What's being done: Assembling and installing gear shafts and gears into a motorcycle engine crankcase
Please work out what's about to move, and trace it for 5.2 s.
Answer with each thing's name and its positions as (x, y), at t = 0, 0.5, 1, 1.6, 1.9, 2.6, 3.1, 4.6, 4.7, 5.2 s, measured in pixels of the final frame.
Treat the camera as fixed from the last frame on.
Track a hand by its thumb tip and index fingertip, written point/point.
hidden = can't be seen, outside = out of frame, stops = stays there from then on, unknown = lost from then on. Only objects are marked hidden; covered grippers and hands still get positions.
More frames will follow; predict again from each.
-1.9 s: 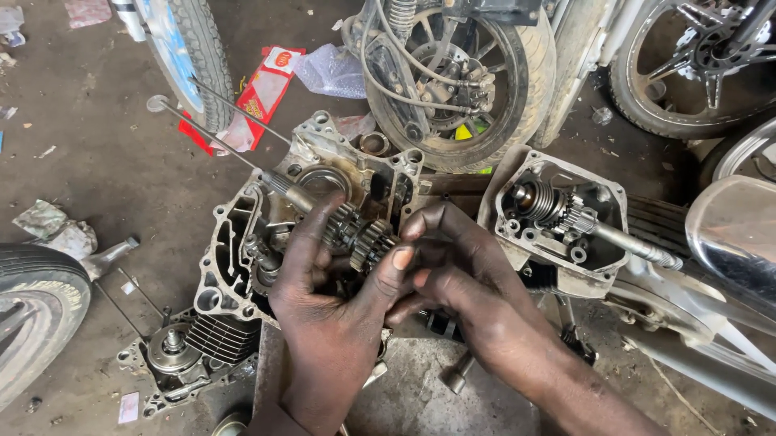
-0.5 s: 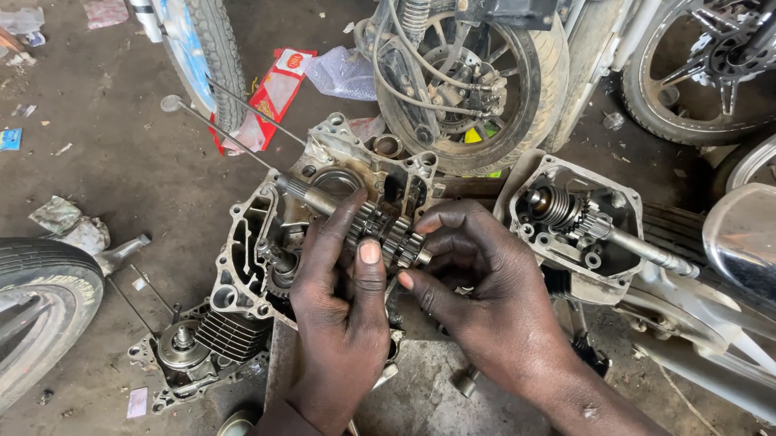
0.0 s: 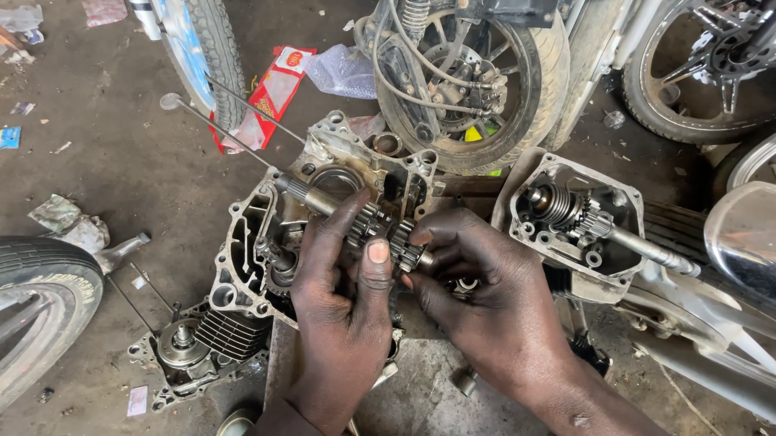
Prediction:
long splined gear shaft: (359, 223) (358, 222) (360, 221) (361, 223) (361, 223) (364, 224) (363, 223) (384, 226) (392, 229) (405, 237)
small steel gear: (411, 254) (410, 253) (406, 256) (408, 254) (409, 253) (409, 257) (409, 254) (408, 279) (410, 284) (416, 279)
left hand: (377, 247)/(365, 197) (374, 244)/(362, 195) (355, 247)/(363, 189) (367, 243)/(369, 194) (369, 248)/(367, 197) (371, 249)/(368, 199) (365, 246)/(368, 197) (381, 255)/(390, 210) (383, 253)/(387, 210) (378, 260)/(384, 207)
right hand: (409, 278)/(414, 249) (408, 279)/(419, 242) (393, 285)/(413, 243) (402, 285)/(417, 234) (399, 284)/(416, 237) (403, 285)/(419, 244) (404, 285)/(424, 235) (390, 295)/(404, 248) (387, 296)/(412, 212) (386, 298)/(401, 214)

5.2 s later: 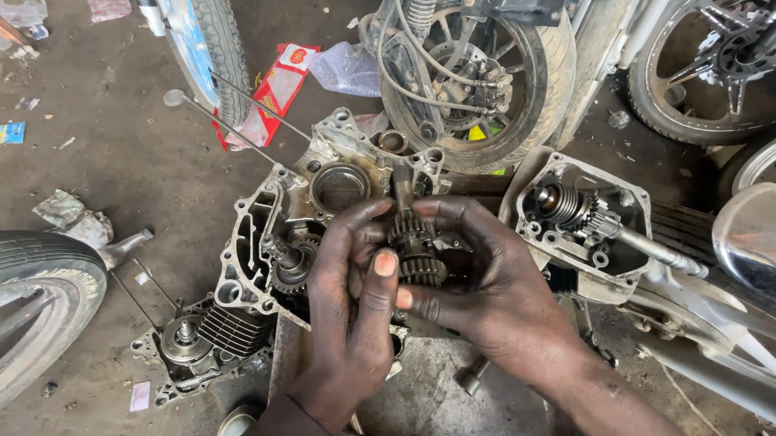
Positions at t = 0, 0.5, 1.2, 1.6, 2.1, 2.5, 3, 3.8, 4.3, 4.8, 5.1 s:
long splined gear shaft: (411, 235) (431, 224) (428, 226) (414, 228) (430, 221) (445, 211) (441, 210) (419, 226) (421, 222) stops
small steel gear: (422, 277) (438, 261) (437, 261) (420, 255) (441, 244) (454, 230) (450, 230) (425, 270) (432, 256) stops
shaft with large gears: (292, 263) (292, 263) (292, 263) (292, 263) (292, 263) (294, 260) (295, 258) (305, 258) (312, 252) (308, 247) (294, 255)
left hand: (385, 258)/(390, 205) (455, 295)/(413, 197) (438, 285)/(416, 199) (419, 278)/(409, 202) (435, 270)/(412, 197) (371, 282)/(360, 249) (299, 243)/(288, 210) (322, 242)/(310, 233) (330, 239)/(321, 226) (327, 232)/(316, 211) (309, 238)/(310, 206)
right hand: (392, 296)/(407, 213) (428, 272)/(430, 202) (437, 252)/(433, 202) (442, 259)/(412, 201) (455, 241)/(435, 193) (468, 223)/(450, 181) (465, 222)/(449, 182) (414, 292)/(402, 214) (421, 276)/(405, 208) (420, 280)/(412, 208) (420, 272)/(412, 206)

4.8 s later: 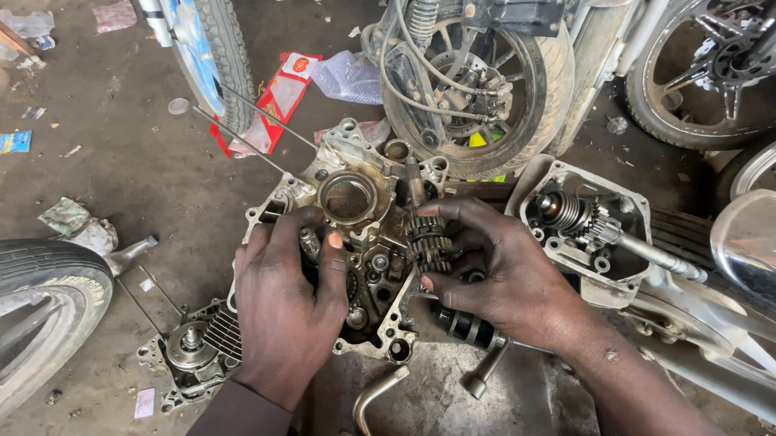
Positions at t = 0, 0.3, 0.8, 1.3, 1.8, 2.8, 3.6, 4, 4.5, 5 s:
long splined gear shaft: (424, 228) (427, 228) (446, 204) (469, 199) (474, 204) (467, 191) (494, 193) (500, 191) stops
small steel gear: (434, 265) (435, 263) (447, 228) (470, 219) (475, 226) (452, 224) (447, 247) (431, 270) (416, 230) (416, 224)
shaft with large gears: (315, 254) (302, 262) (306, 272) stops
left hand: (333, 240)/(322, 219) (317, 245)/(317, 215) (361, 280)/(405, 261) (395, 274)/(401, 216) (368, 267)/(408, 191) (411, 208)/(433, 230) (432, 225)/(432, 248) (423, 243)/(448, 255) (426, 253)/(431, 212) (415, 246)/(422, 214)
right hand: (424, 285)/(416, 216) (424, 278)/(416, 214) (436, 246)/(444, 188) (465, 234)/(471, 176) (470, 235)/(480, 180) (448, 241)/(479, 192) (478, 210)/(528, 198) (488, 205)/(535, 190) (501, 195)/(545, 186) (487, 201)/(534, 191)

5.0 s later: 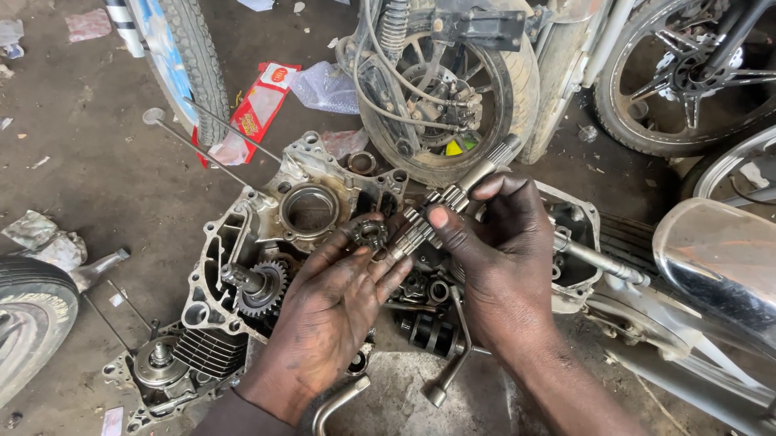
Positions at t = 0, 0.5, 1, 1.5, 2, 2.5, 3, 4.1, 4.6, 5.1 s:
long splined gear shaft: (449, 202) (446, 202) (456, 212) (461, 210) stops
small steel gear: (370, 235) (371, 235) (364, 228) (373, 233) (374, 249) (368, 254) stops
left hand: (368, 256)/(376, 225) (354, 248)/(378, 210) (354, 240)/(371, 204) (364, 246)/(378, 211) (385, 272)/(389, 206) (395, 251)/(383, 222) (402, 255)/(386, 239) (406, 251)/(396, 226) stops
right hand: (433, 212)/(475, 202) (430, 208)/(476, 206) (439, 211)/(488, 199) stops

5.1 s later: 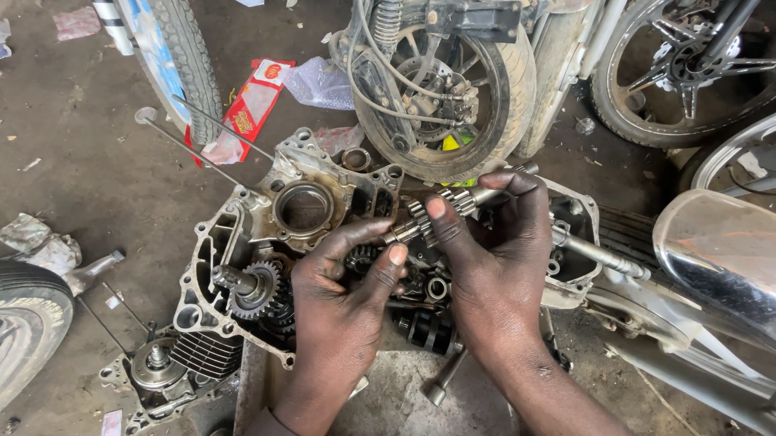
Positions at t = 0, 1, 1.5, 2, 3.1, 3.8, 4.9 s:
small steel gear: (361, 257) (361, 262) (359, 261) (361, 261) (378, 232) (395, 232) (395, 237)
left hand: (404, 247)/(393, 223) (398, 248)/(391, 227) (396, 249)/(390, 232) (400, 250)/(393, 233) (387, 249)/(385, 208) (396, 244)/(404, 223) (394, 241)/(393, 233)
right hand: (435, 203)/(484, 191) (429, 205)/(478, 190) (424, 205)/(471, 189) (416, 212)/(462, 196) (431, 200)/(477, 189) (435, 200)/(479, 189) (424, 209)/(467, 201)

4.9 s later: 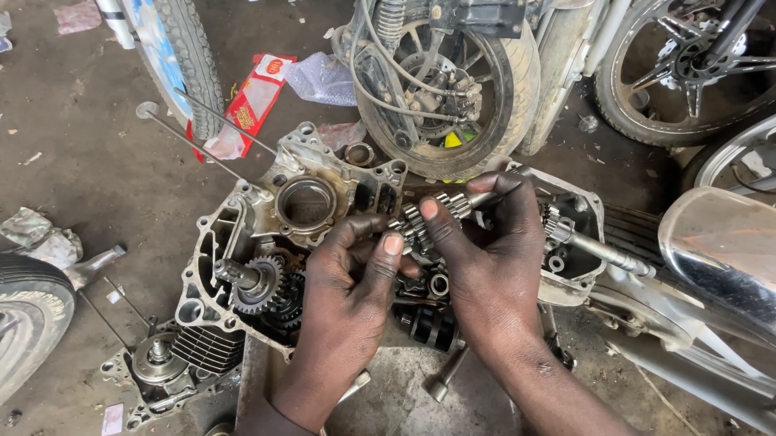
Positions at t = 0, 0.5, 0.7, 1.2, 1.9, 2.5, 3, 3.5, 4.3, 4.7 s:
long splined gear shaft: (453, 207) (448, 211) (440, 211) (437, 204) (432, 202) (425, 204) (429, 201) (422, 204) (395, 221) (391, 222)
small steel gear: (399, 231) (404, 230) (396, 228) (402, 229) (396, 229) (395, 231) (404, 226) (387, 230) (352, 250) (354, 254)
left hand: (398, 236)/(397, 228) (411, 250)/(397, 217) (397, 238)/(387, 220) (413, 251)/(393, 212) (410, 248)/(382, 229) (411, 249)/(380, 232) (387, 242)/(384, 220) (260, 210)/(317, 182) (261, 228)/(279, 166) (270, 222)/(292, 151)
right hand: (429, 204)/(472, 196) (446, 193)/(467, 194) (436, 198)/(442, 194) (425, 207)/(432, 180) (415, 224)/(438, 169) (402, 243)/(411, 177) (418, 228)/(429, 173) (384, 248)/(402, 180) (352, 270)/(375, 191) (345, 281)/(374, 190)

